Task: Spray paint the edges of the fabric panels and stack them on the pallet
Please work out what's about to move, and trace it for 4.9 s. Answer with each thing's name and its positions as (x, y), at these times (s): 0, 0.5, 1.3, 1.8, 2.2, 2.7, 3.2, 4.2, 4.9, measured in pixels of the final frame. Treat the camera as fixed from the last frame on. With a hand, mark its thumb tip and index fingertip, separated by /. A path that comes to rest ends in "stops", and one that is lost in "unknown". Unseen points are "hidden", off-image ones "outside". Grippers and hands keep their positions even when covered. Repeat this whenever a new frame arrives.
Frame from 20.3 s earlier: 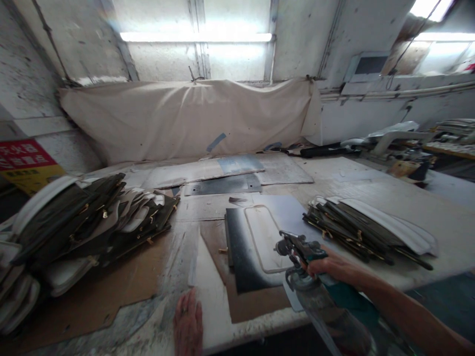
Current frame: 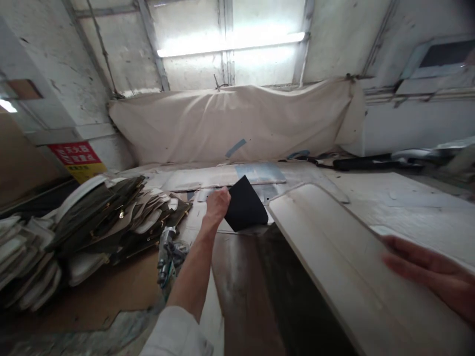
olive fabric panel with white flap: (341, 277) (276, 271) (286, 266) (287, 267) (280, 267) (286, 266) (289, 267) stops
black masking sheet: (244, 206) (255, 195) (260, 204) (258, 208) (247, 205) (255, 223) (247, 271) (253, 272) (259, 276)
left hand: (227, 194)/(226, 197) (241, 178)/(239, 181) (247, 192)/(241, 195) (243, 193)/(240, 196) (228, 190)/(226, 194) (238, 225)/(238, 229) (236, 311)/(241, 319) (271, 336)/(272, 337) (242, 266)/(237, 261)
right hand: (383, 260)/(376, 247) (289, 256)/(290, 262) (300, 256)/(303, 259) (298, 257)/(302, 257) (276, 266)/(271, 255) (292, 258)/(295, 263) (294, 260)/(296, 267) (270, 263)/(268, 259) (361, 303)/(364, 291)

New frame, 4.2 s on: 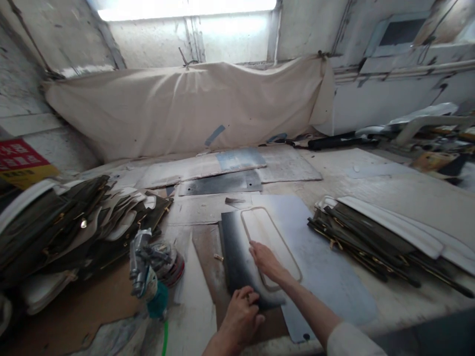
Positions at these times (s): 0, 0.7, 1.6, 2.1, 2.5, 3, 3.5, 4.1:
pale blue backing sheet: (317, 261) (317, 261) (320, 266) (321, 268) (320, 266) (320, 267) (323, 268) (320, 265)
left hand: (258, 316)/(259, 316) (227, 256)/(223, 251) (228, 260)/(227, 260) (229, 261)/(228, 258) (227, 261)/(228, 258) (228, 260)/(227, 258) (231, 263)/(228, 257) (252, 271)/(252, 271)
right hand: (254, 248)/(252, 244) (333, 267)/(335, 257) unknown

